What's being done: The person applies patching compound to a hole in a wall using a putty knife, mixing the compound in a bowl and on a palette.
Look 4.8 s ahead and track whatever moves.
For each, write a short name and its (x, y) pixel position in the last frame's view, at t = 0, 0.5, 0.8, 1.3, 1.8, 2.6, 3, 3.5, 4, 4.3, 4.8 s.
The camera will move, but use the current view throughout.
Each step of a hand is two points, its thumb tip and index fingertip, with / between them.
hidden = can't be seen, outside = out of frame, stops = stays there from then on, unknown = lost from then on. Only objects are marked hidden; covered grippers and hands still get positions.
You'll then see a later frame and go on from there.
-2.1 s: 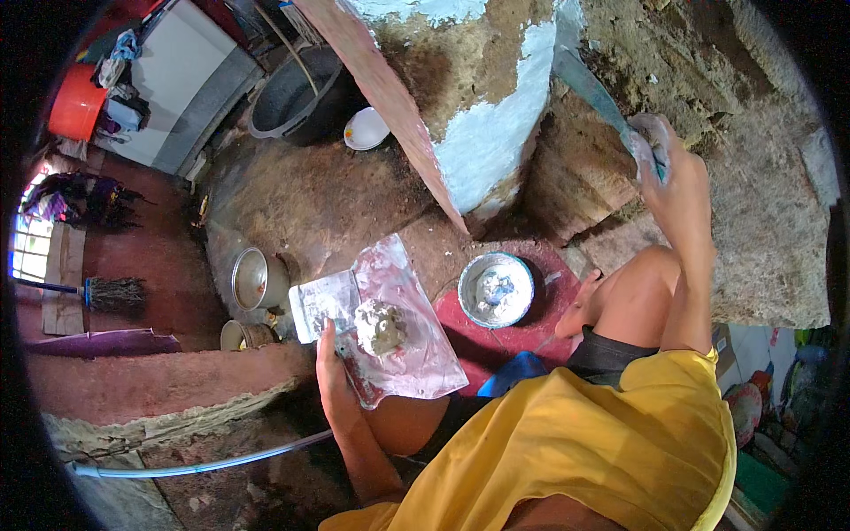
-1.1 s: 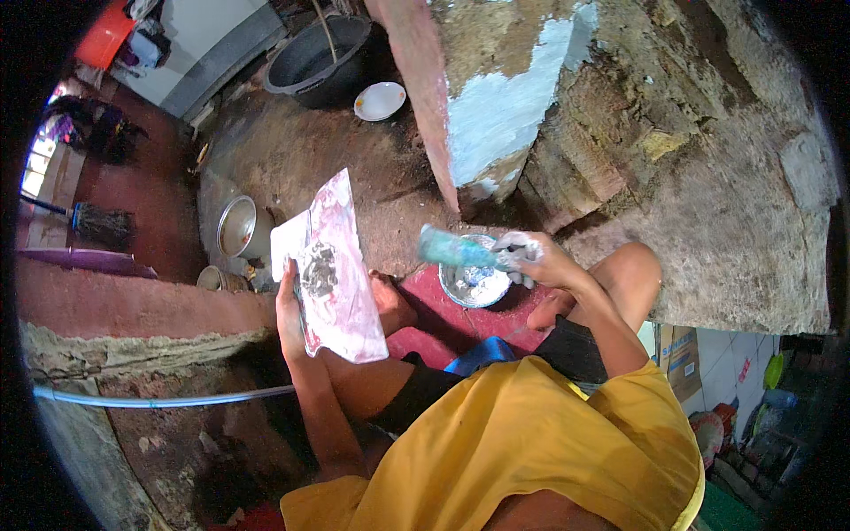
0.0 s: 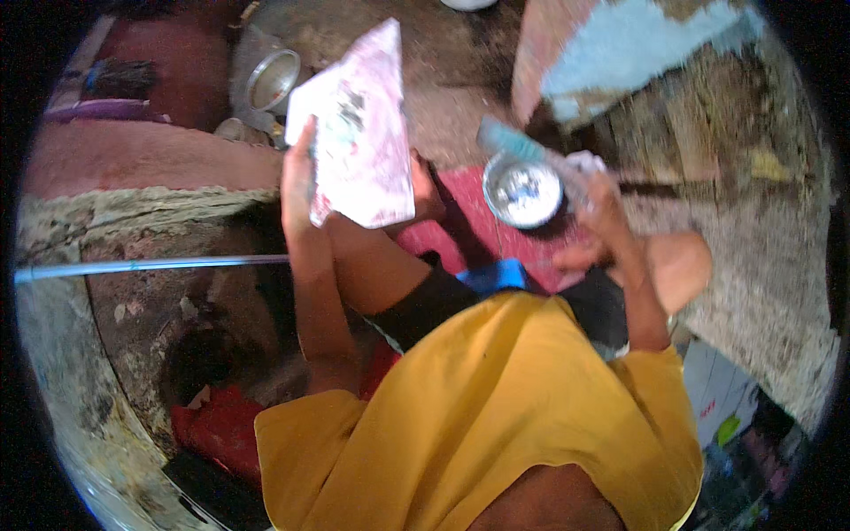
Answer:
pink and white palette with compound and flat scraper: (356, 133) (382, 165) (410, 191) (416, 193) (406, 171) (400, 169) (397, 169) (396, 172) (396, 171) (400, 171) (400, 164)
blue putty knife: (527, 150) (359, 76) (397, 70) (370, 71) (340, 71) stops
left hand: (314, 120)/(337, 117) (327, 142)/(357, 133) (340, 150)/(368, 147) (358, 149)/(383, 148) (340, 142)/(366, 137) (333, 144)/(354, 138) (331, 144)/(354, 140) (330, 148)/(353, 141) (333, 147)/(354, 141) (335, 147)/(360, 141) (330, 141)/(358, 135)
right hand: (570, 187)/(555, 161) (419, 159)/(405, 142) (421, 130)/(414, 111) (473, 145)/(479, 144) (778, 140)/(797, 141) (769, 105)/(777, 79) (771, 100)/(771, 70) unknown

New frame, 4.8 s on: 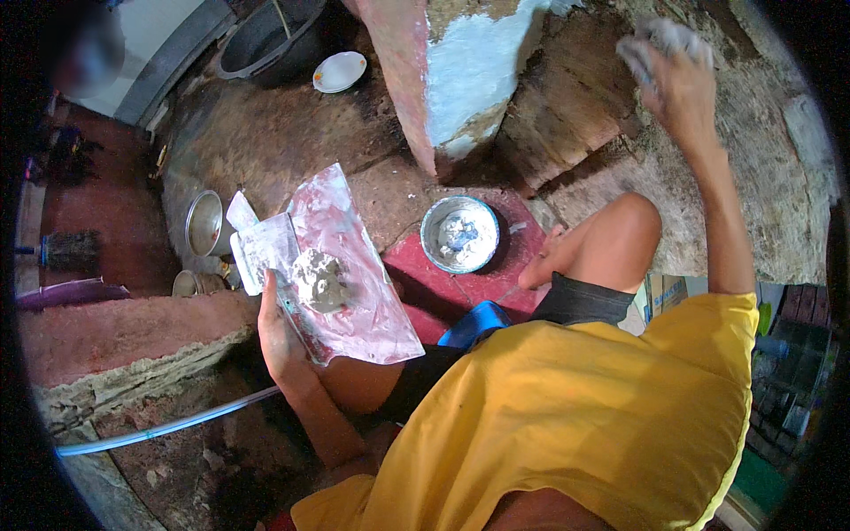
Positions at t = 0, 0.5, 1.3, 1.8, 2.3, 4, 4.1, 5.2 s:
pink and white palette with compound and flat scraper: (332, 272) (339, 271) (355, 283) (417, 315) (383, 292) (301, 258) stops
blue putty knife: (243, 212) (246, 210) (262, 201) (371, 187) (455, 159) (463, 95) (466, 91) (507, 58)
left hand: (266, 278)/(288, 261) (272, 279)/(287, 262) (283, 278)/(303, 268) (364, 269)/(376, 267) (316, 265)/(335, 256) (244, 287)/(258, 258) (243, 288)/(257, 259) (239, 298)/(250, 269)
right hand: (643, 64)/(629, 34) (617, 158)/(621, 147) (526, 140)/(534, 126) (421, 271)/(408, 256) (486, 198)/(476, 176) (516, 121)/(503, 93) (518, 118)/(505, 89) (575, 92)/(553, 58)

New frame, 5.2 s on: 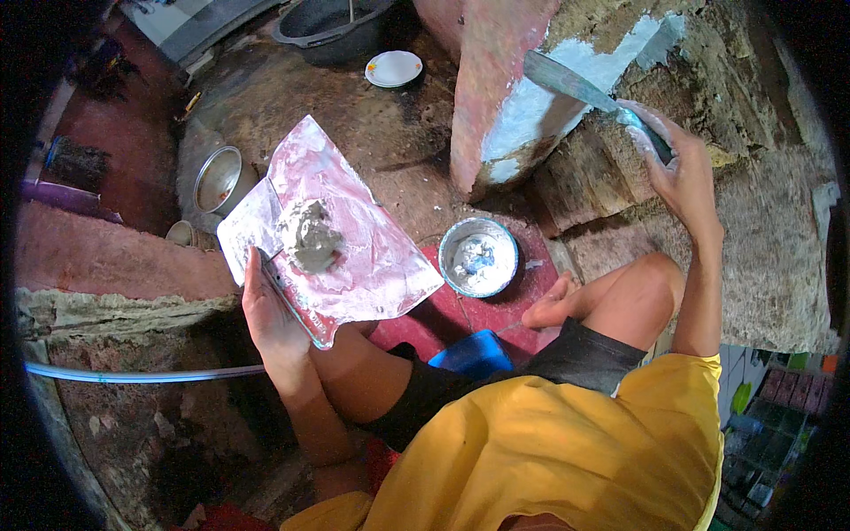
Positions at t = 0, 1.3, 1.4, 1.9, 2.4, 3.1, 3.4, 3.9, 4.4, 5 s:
pink and white palette with compound and flat scraper: (325, 236) (383, 260) (389, 278) (379, 265) (321, 236) (346, 229) (370, 232) (367, 240) (380, 249) (430, 254)
blue putty knife: (595, 96) (547, 202) (544, 225) (594, 208) (652, 290) (491, 308) (482, 325) (489, 318) (514, 295) (507, 250)
left hand: (248, 259)/(269, 231) (311, 226)/(336, 221) (331, 224)/(355, 227) (333, 202)/(351, 205) (269, 191)/(292, 187) (296, 242)/(310, 229) (335, 236)/(352, 229) (338, 241)/(354, 232) (360, 252)/(374, 240) (404, 248)/(422, 240)
right hand: (647, 144)/(636, 108) (585, 242)/(573, 210) (592, 251)/(578, 221) (632, 248)/(630, 216) (672, 313)/(673, 284) (512, 323)/(512, 311) (498, 343)/(507, 331) (522, 324)/(510, 310) (537, 314)/(532, 303) (535, 254)/(535, 251)

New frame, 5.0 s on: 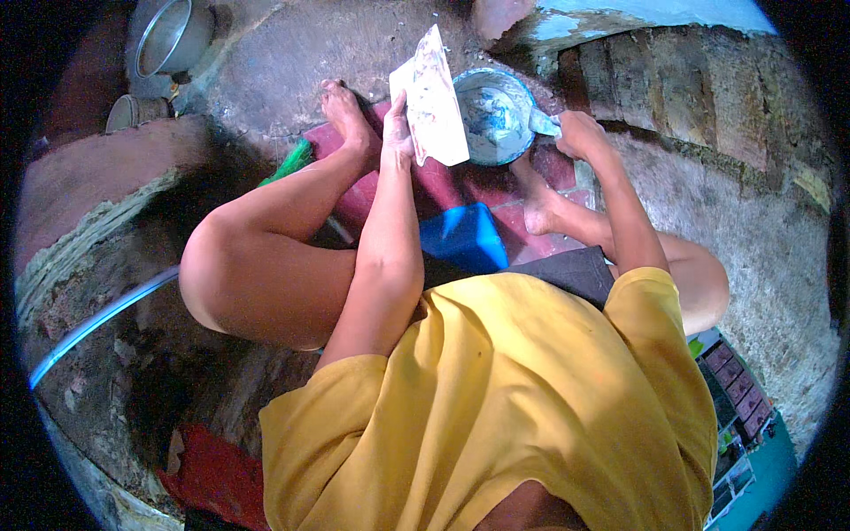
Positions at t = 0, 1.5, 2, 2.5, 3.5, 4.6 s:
pink and white palette with compound and flat scraper: (433, 101) (452, 108) (455, 105) stops
blue putty knife: (534, 121) (530, 128) (508, 113) (519, 118) (519, 105) hidden
left hand: (401, 90)/(425, 83) (425, 89)/(448, 90) stops
right hand: (567, 138)/(566, 133) (546, 140)/(539, 131) (528, 117)/(530, 113) (536, 119)/(538, 116) (536, 106)/(536, 99) (513, 109)/(512, 108)

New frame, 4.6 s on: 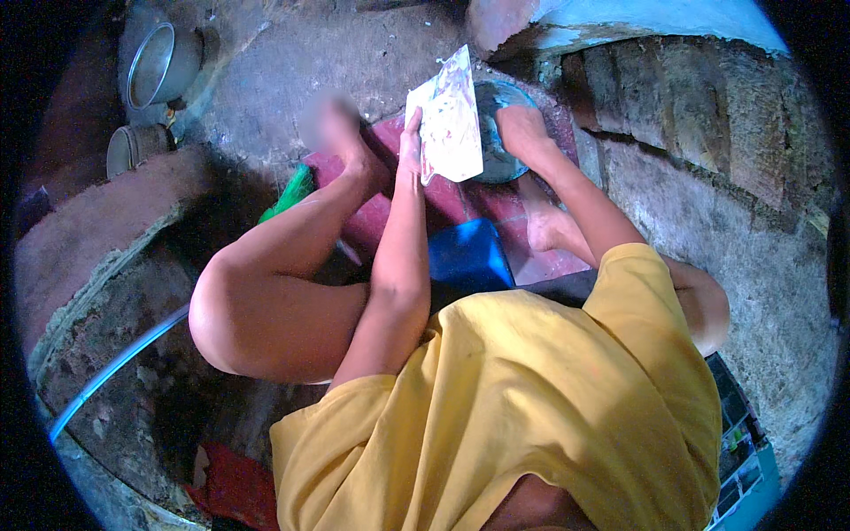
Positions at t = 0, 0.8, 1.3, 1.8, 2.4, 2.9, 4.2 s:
pink and white palette with compound and flat scraper: (449, 117) (433, 125) (431, 138) (451, 139) (439, 133) stops
blue putty knife: hidden (512, 120) (525, 163) (541, 127) (535, 127) (539, 122) (538, 114)
left hand: (416, 109)/(441, 106) (410, 122)/(426, 115) (409, 140)/(426, 129) (415, 128)/(439, 123) (412, 127)/(432, 121) (412, 119)/(435, 112) (408, 122)/(428, 115)
right hand: (512, 124)/(511, 123) (530, 123)/(524, 115) (529, 182)/(525, 160) (552, 143)/(546, 123) (559, 148)/(549, 129) (561, 136)/(544, 117) (561, 133)/(551, 117)

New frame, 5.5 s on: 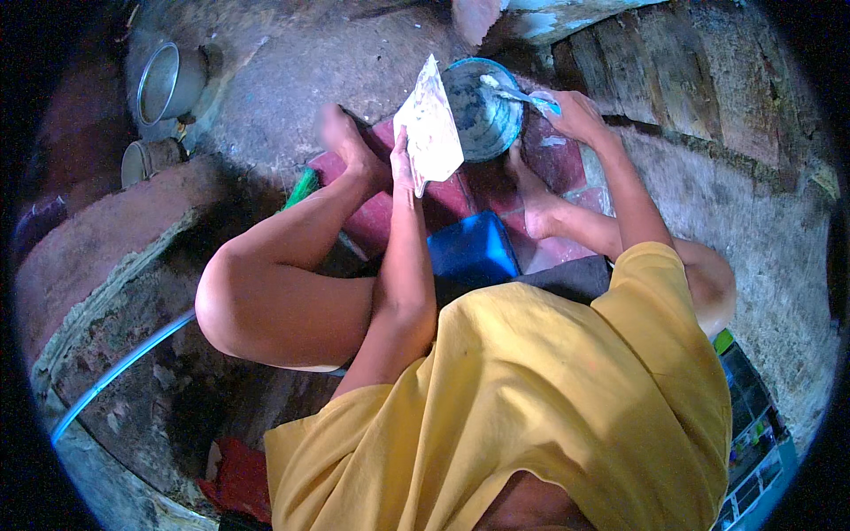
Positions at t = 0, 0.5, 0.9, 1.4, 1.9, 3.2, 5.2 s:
pink and white palette with compound and flat scraper: (430, 127) (429, 126) (439, 122) (427, 127) (427, 126) (420, 102) (364, 111)
blue putty knife: (523, 97) (517, 122) (521, 105) (516, 134) (515, 151) (521, 96) (541, 120)
left hand: (401, 128)/(418, 119) (402, 127)/(420, 117) (402, 119)/(422, 110) (403, 128)/(419, 119) (406, 129)/(418, 120) (361, 87)/(360, 90) (318, 107)/(341, 94)
right hand: (546, 109)/(536, 93) (536, 132)/(526, 119) (545, 117)/(532, 102) (536, 147)/(526, 139) (508, 155)/(502, 149) (556, 140)/(544, 110) (562, 140)/(557, 125)

